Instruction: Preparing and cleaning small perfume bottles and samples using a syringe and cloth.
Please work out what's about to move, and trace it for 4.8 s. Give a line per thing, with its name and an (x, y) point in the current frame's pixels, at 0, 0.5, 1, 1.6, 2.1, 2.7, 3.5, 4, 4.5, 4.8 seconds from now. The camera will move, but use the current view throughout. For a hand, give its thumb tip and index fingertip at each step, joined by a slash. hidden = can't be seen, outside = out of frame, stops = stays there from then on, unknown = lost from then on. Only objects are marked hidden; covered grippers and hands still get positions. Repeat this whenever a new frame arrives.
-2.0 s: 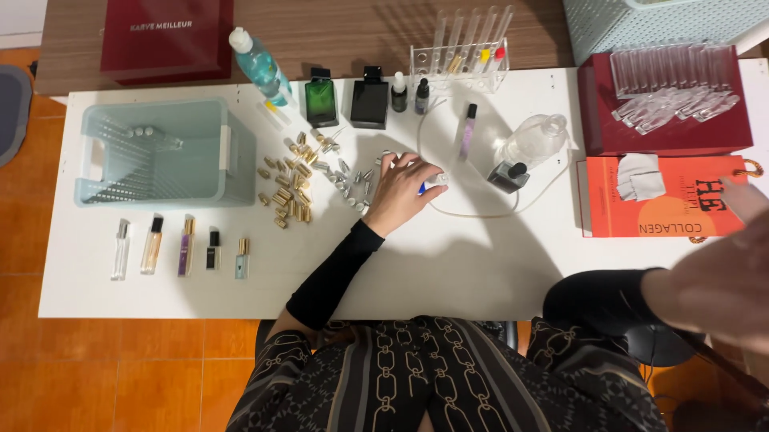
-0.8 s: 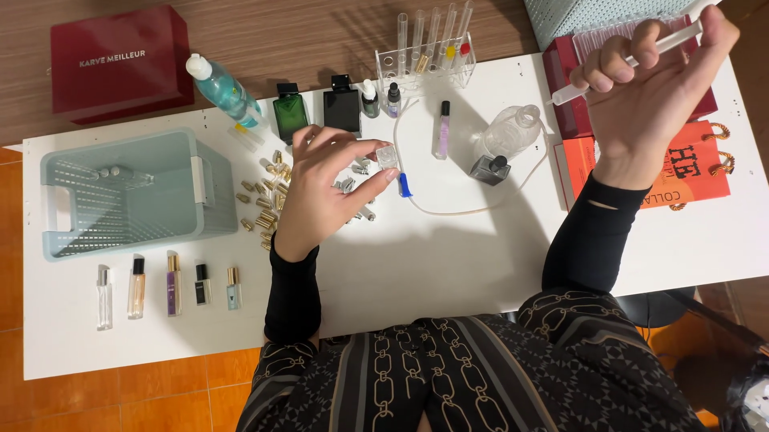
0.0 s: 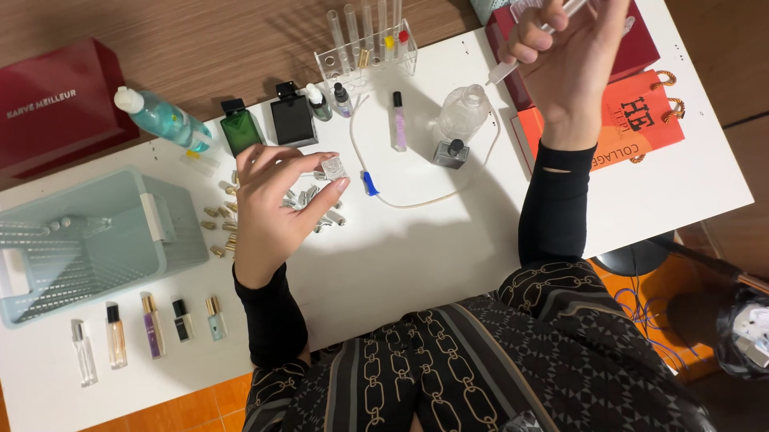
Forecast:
clear plastic syringe: (538, 34) (534, 37) (546, 35) (482, 97) (458, 101) (433, 118) (409, 147) (402, 149) (395, 153) (396, 147)
small clear glass perfume bottle: (332, 169) (344, 172) (350, 172) (371, 179) (375, 176) (373, 173) (373, 183) stops
left hand: (344, 182)/(331, 161) (352, 186)/(337, 163) (360, 189)/(345, 167) (383, 192)/(374, 168) (384, 189)/(373, 164) (383, 189)/(372, 162) (383, 195)/(370, 173) (386, 199)/(370, 177) stops
right hand: outside/(565, 52) outside/(555, 53) outside/(561, 69) (555, 46)/(497, 115) (515, 41)/(474, 106) (481, 53)/(469, 118) (440, 105)/(444, 112) (432, 112)/(423, 115) (392, 166)/(389, 131) (394, 166)/(385, 109)

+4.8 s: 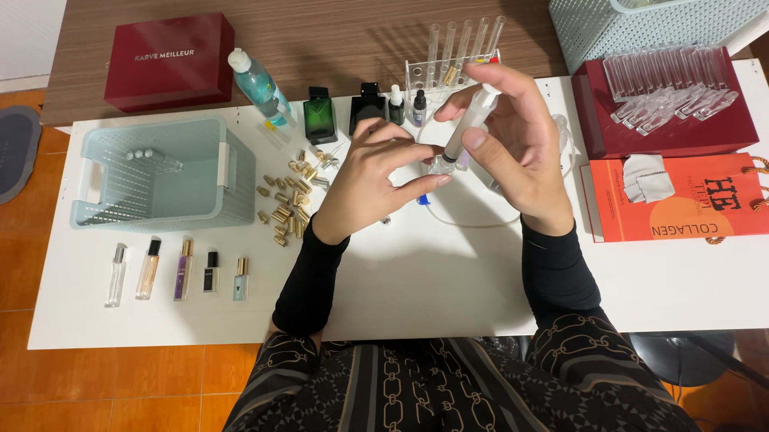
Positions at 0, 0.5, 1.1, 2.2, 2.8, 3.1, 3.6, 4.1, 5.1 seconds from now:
clear plastic syringe: (470, 122) (517, 116) (470, 188) (451, 180) stops
small clear glass perfume bottle: (437, 166) (423, 156) (359, 190) (355, 185) (376, 194) (418, 198) (417, 214) stops
silver spray pump with dip tube: hidden hidden hidden hidden (420, 174) (457, 182) (453, 194) (425, 207) (429, 207)
left hand: (444, 183)/(435, 156) (431, 173)/(428, 143) (375, 193)/(370, 175) (371, 188)/(363, 166) (393, 192)/(387, 173) (425, 209)/(422, 188) (431, 218)/(430, 199) (428, 221)/(425, 203) (429, 223)/(426, 204)
right hand: (466, 135)/(474, 78) (515, 116)/(557, 70) (460, 191)/(463, 172) (388, 187)/(380, 169) (419, 182)/(418, 167) (451, 189)/(451, 174) (454, 201)/(451, 177) (429, 215)/(427, 196) (432, 217)/(427, 192)

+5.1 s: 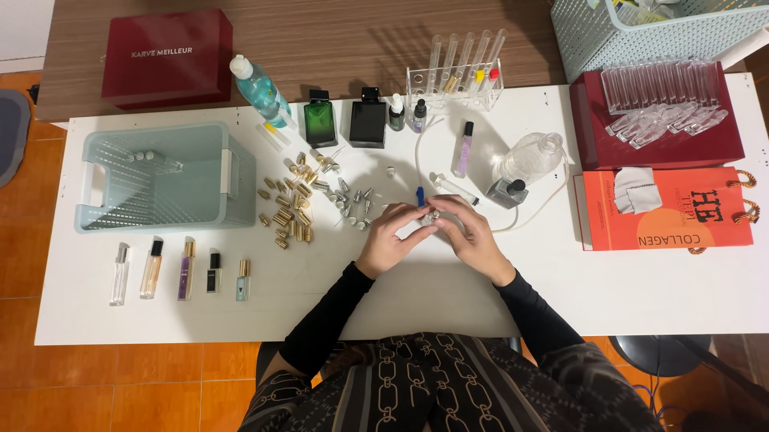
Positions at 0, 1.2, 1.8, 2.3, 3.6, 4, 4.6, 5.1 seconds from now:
small clear glass perfume bottle: (423, 220) (428, 223) (431, 232) (429, 219) (444, 216) (444, 218) hidden hidden
silver spray pump with dip tube: (433, 215) (436, 219) (441, 222) (440, 209) (455, 198) (453, 203) hidden hidden
left hand: (432, 230)/(429, 211) (434, 236)/(428, 217) (434, 241)/(437, 226) (438, 232)/(430, 225) (446, 230)/(434, 209) (446, 231)/(437, 217) (414, 214)/(410, 247) (371, 200)/(380, 240)
right hand: (435, 225)/(431, 200) (439, 225)/(428, 211) (440, 230)/(430, 223) (441, 219)/(434, 208) (457, 204)/(437, 204) (455, 207)/(439, 209) (681, 188)/(664, 178) (739, 211)/(704, 209)

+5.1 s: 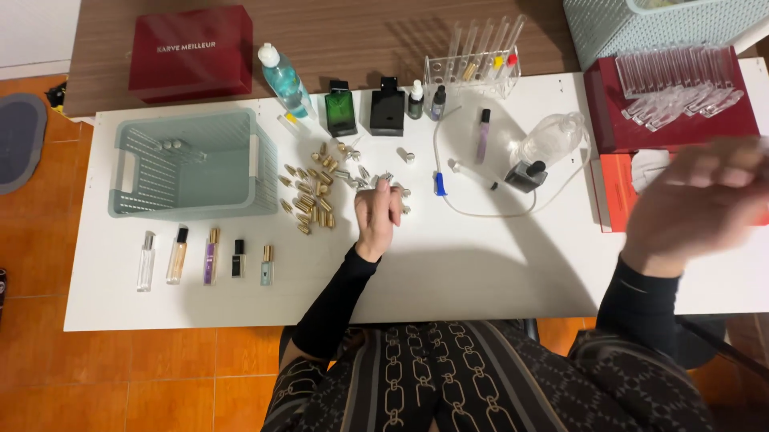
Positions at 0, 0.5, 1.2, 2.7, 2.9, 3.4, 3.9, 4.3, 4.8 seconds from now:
left hand: (379, 179)/(387, 221) (357, 148)/(367, 191) (482, 160)/(436, 162) (499, 149)/(449, 157) (492, 149)/(445, 157) (452, 131)/(450, 167) (426, 166)/(443, 106) (396, 115)/(400, 160) (463, 152)/(443, 168)
right hand: (738, 189)/(704, 189) (593, 192)/(572, 189) (608, 170)/(607, 166) (609, 197)/(615, 201) (606, 193)/(611, 196) (590, 175)/(596, 184) (579, 165)/(589, 173) (589, 160)/(595, 167) (586, 149)/(594, 152)

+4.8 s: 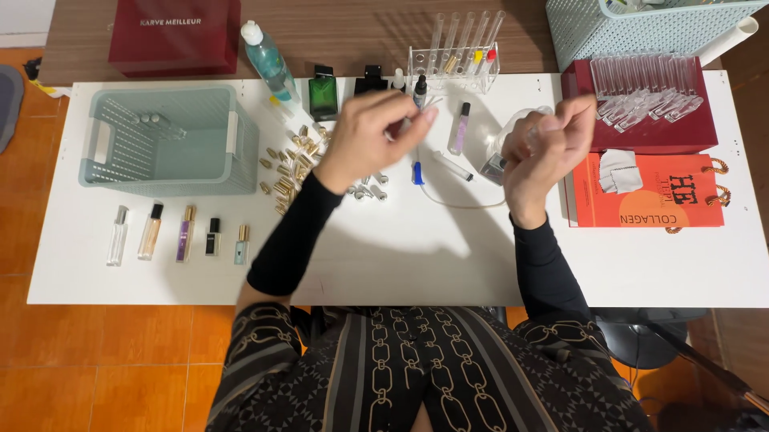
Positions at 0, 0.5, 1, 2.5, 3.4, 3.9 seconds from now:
small clear glass perfume bottle: hidden (440, 151) (352, 139) (358, 148) (388, 145) (435, 179)
silver spray pump with dip tube: hidden (443, 147) (351, 122) (357, 130) (392, 129) (440, 165)
silver bottle cap: hidden hidden hidden hidden (429, 149) (448, 149)
left hand: (431, 114)/(411, 132) (442, 165)/(444, 136) (359, 139)/(358, 124) (365, 147)/(367, 130) (389, 147)/(388, 130) (432, 185)/(432, 168)
right hand: (552, 112)/(561, 118) (457, 140)/(454, 113) (391, 198)/(396, 170) (408, 187)/(406, 172) (429, 156)/(428, 141) (461, 145)/(453, 136)

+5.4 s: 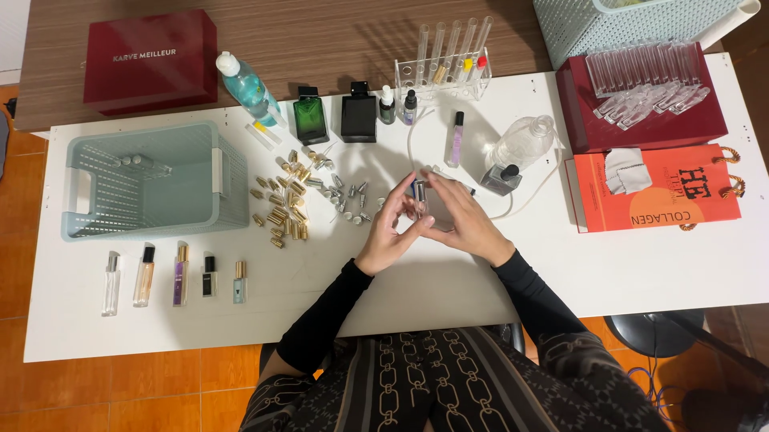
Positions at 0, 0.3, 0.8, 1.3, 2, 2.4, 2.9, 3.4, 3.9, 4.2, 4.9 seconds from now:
small clear glass perfume bottle: (419, 205) (416, 200) (419, 198) (419, 201) (414, 189) (407, 190) (404, 189) (395, 187) stops
silver bottle cap: (418, 190) (413, 184) (413, 180) (412, 180) (408, 168) (399, 170) (396, 167) (384, 167) (379, 168) (385, 169) (385, 168)
small white cloth: (626, 170) (626, 170) (624, 160) (607, 214) (437, 191) (428, 202) (429, 198) (422, 211) (418, 205) (422, 197) (419, 213)
left hand: (430, 223)/(412, 174) (428, 216)/(409, 168) (429, 218)/(407, 168) (435, 226)/(405, 167) (430, 216)/(404, 156) (424, 210)/(395, 156) (423, 209)/(391, 153) (415, 205)/(377, 153) (410, 207)/(373, 155) (413, 208)/(378, 154) (414, 211)/(379, 154)
right hand: (420, 233)/(427, 176) (494, 231)/(499, 218) (611, 182)/(614, 180) (648, 190)/(642, 195) (447, 191)/(444, 178) (446, 200)/(444, 187) (425, 221)/(433, 181) (427, 215)/(425, 209) (439, 213)/(431, 208) (437, 212)/(434, 200) (433, 211)/(426, 199)

